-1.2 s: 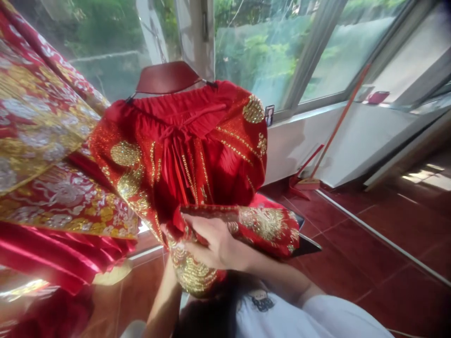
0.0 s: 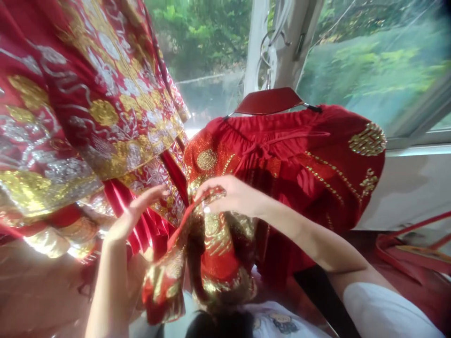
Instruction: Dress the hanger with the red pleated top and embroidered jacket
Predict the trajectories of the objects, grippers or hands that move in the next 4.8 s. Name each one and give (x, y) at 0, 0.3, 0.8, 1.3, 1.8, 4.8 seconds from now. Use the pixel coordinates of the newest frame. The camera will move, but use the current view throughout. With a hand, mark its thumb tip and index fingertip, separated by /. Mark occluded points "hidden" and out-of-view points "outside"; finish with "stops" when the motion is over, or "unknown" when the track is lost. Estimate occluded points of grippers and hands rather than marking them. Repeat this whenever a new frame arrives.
red jacket with gold embroidery: (211, 249) (202, 239) (194, 190) (218, 186) (222, 181) (246, 146)
left hand: (148, 211)/(170, 191) (172, 211)/(172, 212) (178, 117)/(179, 121) (222, 93)/(224, 113) (245, 79)/(234, 112) (306, 73)/(317, 65)
right hand: (203, 211)/(195, 202) (183, 193)/(186, 185) (209, 121)/(218, 130) (239, 112)/(245, 123) (248, 127)/(247, 131) (420, 58)/(418, 74)

